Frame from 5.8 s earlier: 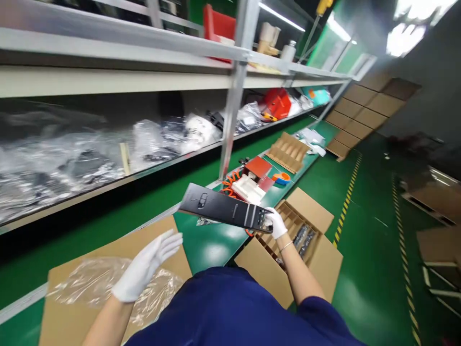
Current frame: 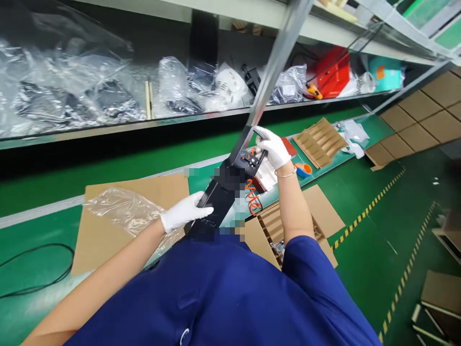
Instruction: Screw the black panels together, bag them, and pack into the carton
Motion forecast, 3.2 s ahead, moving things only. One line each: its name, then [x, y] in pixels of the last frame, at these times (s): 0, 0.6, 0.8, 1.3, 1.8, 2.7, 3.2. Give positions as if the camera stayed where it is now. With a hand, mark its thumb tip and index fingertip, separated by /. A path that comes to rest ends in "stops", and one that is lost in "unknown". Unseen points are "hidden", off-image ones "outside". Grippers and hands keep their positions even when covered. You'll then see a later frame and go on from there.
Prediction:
long black plastic panel: [225, 190] outside outside outside [33, 72] [74, 116] [49, 108]
left hand: [215, 206]/[209, 203] [65, 190]/[71, 192] [64, 188]/[74, 189] [70, 171]/[80, 180] [134, 175]/[100, 151] [129, 180]/[117, 162] [69, 192]/[100, 169]
right hand: [258, 143]/[254, 127] [108, 203]/[130, 163] [121, 189]/[130, 162] [119, 181]/[133, 152] [130, 174]/[149, 144] [135, 177]/[151, 153] [134, 173]/[146, 148]

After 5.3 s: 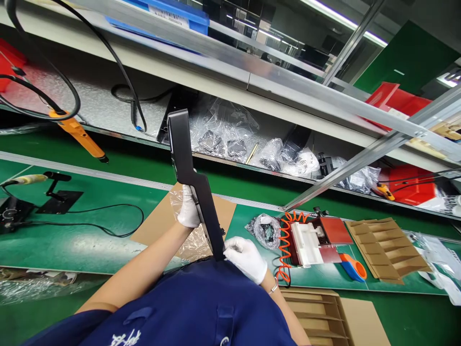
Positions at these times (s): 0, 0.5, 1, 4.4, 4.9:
long black plastic panel: [197, 187] [214, 201] [236, 216] [210, 228] [213, 225]
right hand: [226, 251]/[223, 251] [226, 221]/[227, 230] [264, 231]/[268, 202] [309, 247]/[310, 228] [305, 240]/[304, 223]

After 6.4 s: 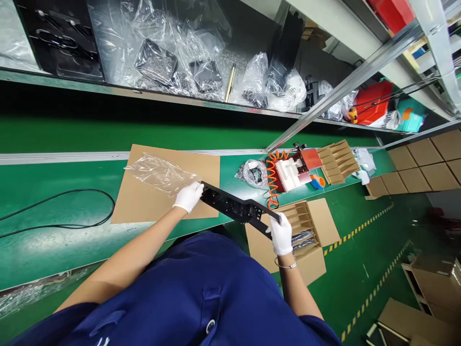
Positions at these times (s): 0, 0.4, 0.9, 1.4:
long black plastic panel: [239, 209] [235, 211] [227, 217] hidden
left hand: [204, 186]/[200, 191] [199, 190]/[196, 196] [195, 189]/[191, 192] [190, 194]/[185, 198]
right hand: [270, 217]/[270, 219] [266, 216]/[265, 220] [258, 225]/[259, 227] unknown

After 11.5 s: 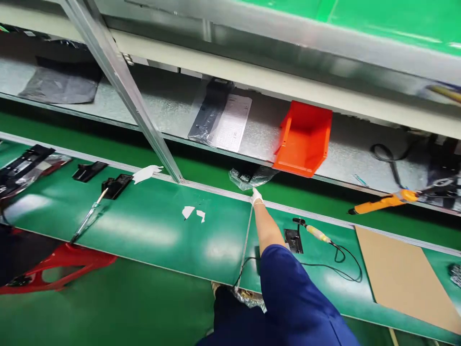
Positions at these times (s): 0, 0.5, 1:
long black plastic panel: [247, 175] [240, 183] [233, 191]

